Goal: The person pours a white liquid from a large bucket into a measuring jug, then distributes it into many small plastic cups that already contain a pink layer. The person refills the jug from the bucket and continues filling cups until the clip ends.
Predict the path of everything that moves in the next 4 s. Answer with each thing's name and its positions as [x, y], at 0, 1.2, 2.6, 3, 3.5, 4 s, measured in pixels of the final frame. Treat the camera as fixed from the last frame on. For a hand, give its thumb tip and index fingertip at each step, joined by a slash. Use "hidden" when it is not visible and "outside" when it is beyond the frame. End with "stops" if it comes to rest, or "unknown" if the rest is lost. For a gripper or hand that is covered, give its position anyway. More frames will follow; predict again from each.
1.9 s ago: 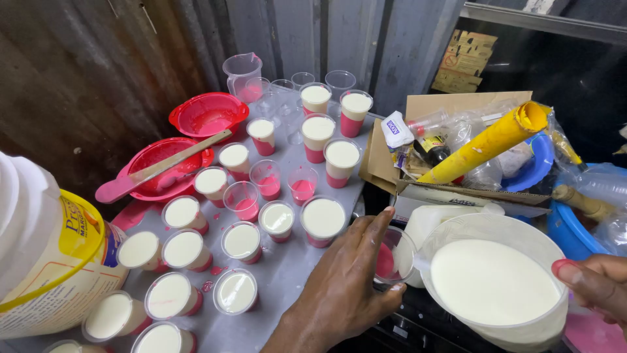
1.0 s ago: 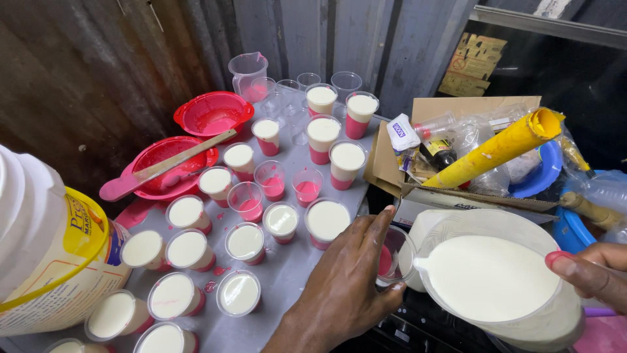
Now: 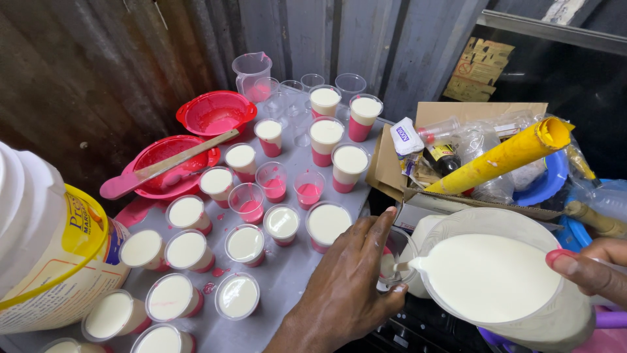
clear plastic measuring jug of white liquid: [497, 275] [495, 271] [493, 265] [492, 264] stops
left hand: [403, 293]/[394, 209] [402, 291]/[390, 209] [398, 287]/[385, 207] [398, 287]/[382, 206] stops
right hand: [553, 259]/[587, 295] [546, 254]/[579, 285] [541, 247]/[577, 277] [540, 243]/[577, 276] [536, 242]/[575, 270] [533, 240]/[570, 267]

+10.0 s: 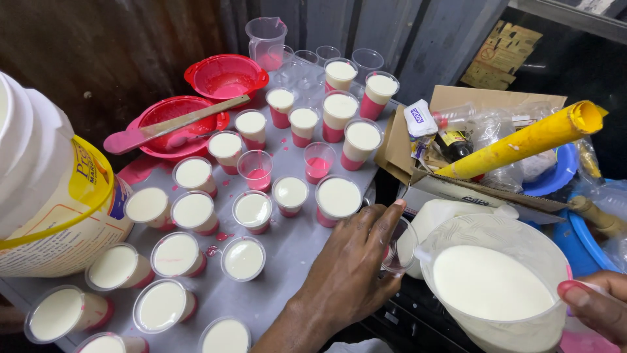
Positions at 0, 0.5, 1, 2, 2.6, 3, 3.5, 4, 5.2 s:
clear plastic measuring jug of white liquid: [496, 281] [493, 273] [493, 267] [490, 256] [488, 252] [488, 251] [488, 249] [489, 247] [486, 242]
small plastic cup with pink layer: [396, 245] [394, 243] [396, 243] [392, 236] [388, 234] [387, 233] [387, 232] stops
left hand: [398, 276]/[402, 203] [397, 275]/[402, 203] [398, 273]/[402, 200] [399, 265]/[396, 196] [397, 261]/[391, 194] [396, 260]/[389, 193] [396, 258]/[388, 191] [396, 257]/[387, 188] [394, 254]/[382, 186]
right hand: [563, 289]/[573, 312] [548, 276]/[564, 291] [546, 268]/[565, 285] [543, 252]/[565, 268] [539, 248]/[563, 262] [537, 247]/[561, 258] [533, 245]/[560, 254] [534, 242]/[559, 252] [531, 235]/[556, 246]

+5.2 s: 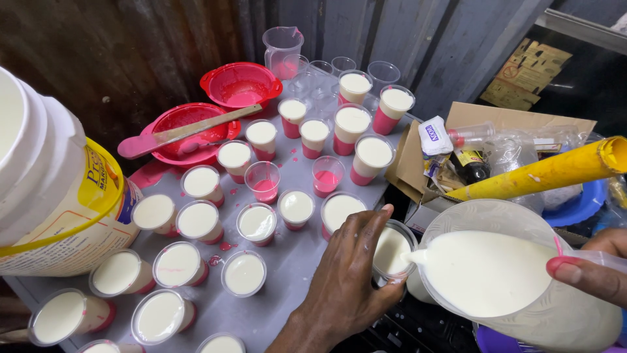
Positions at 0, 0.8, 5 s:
small plastic cup with pink layer: [393, 251] [386, 248] [295, 170]
small plastic cup with pink layer: [263, 180] [263, 180] [262, 151]
left hand: [399, 279]/[390, 208] [393, 274]/[380, 203] [278, 174]/[252, 113]

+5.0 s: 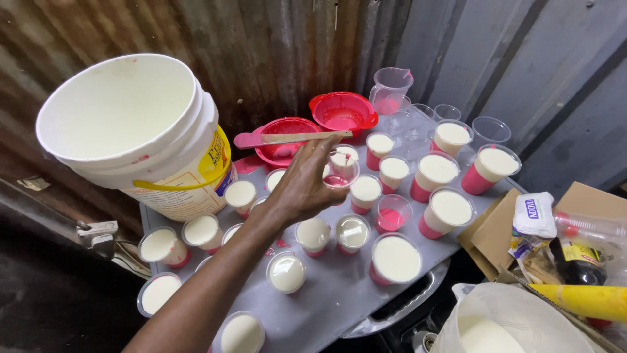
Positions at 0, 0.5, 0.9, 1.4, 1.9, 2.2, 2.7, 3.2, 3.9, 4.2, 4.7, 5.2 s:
small plastic cup with pink layer: [339, 170] [371, 265] [407, 338] outside outside outside outside outside outside stops
left hand: [346, 194]/[342, 136] [373, 293]/[384, 215] outside/[428, 290] outside/[457, 328] outside/[463, 334] outside/[459, 328] outside/[453, 318] outside/[450, 316] outside/[440, 314] outside/[440, 312] stops

